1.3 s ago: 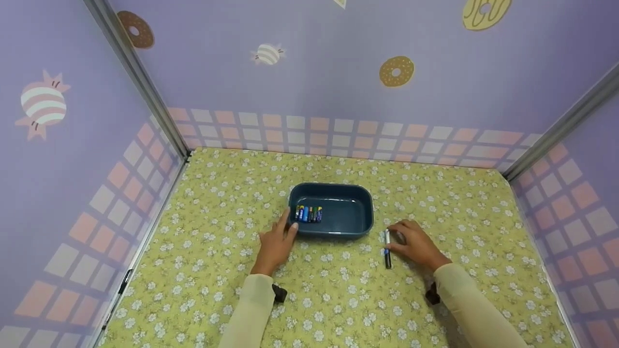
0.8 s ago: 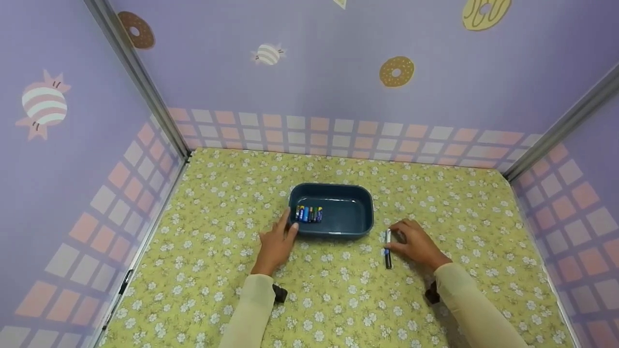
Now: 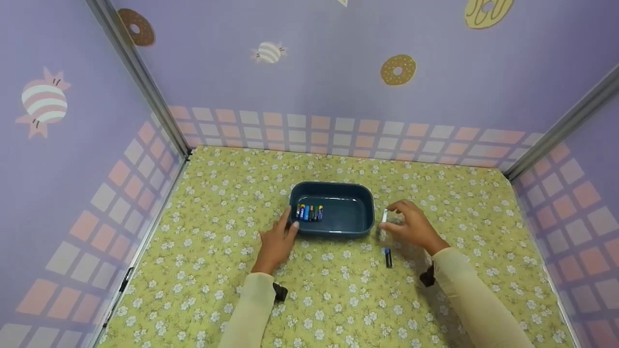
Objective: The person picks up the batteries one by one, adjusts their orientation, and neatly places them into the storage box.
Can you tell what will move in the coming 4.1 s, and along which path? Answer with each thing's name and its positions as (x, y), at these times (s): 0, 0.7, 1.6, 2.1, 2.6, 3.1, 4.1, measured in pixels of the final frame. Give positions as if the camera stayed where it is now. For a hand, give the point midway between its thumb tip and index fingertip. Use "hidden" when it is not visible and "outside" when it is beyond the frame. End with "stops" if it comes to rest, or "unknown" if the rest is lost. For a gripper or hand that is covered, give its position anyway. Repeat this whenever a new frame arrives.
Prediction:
white battery: (384, 217) (358, 202) (330, 202) (327, 208) (325, 211) stops
right hand: (379, 215) (352, 200) (326, 200) (322, 206) (320, 211) (319, 211) (336, 198)

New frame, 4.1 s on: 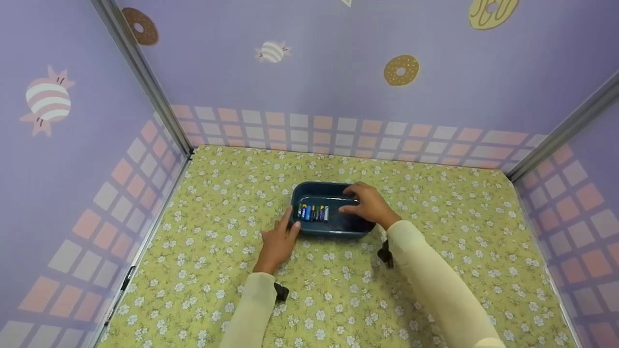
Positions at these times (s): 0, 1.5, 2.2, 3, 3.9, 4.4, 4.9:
black and blue battery: (390, 258) (390, 258) (390, 257) (389, 248) (375, 213) (354, 198) (336, 200)
right hand: (338, 198) (386, 247) (383, 256) (383, 247) (369, 212) (348, 198) (331, 198)

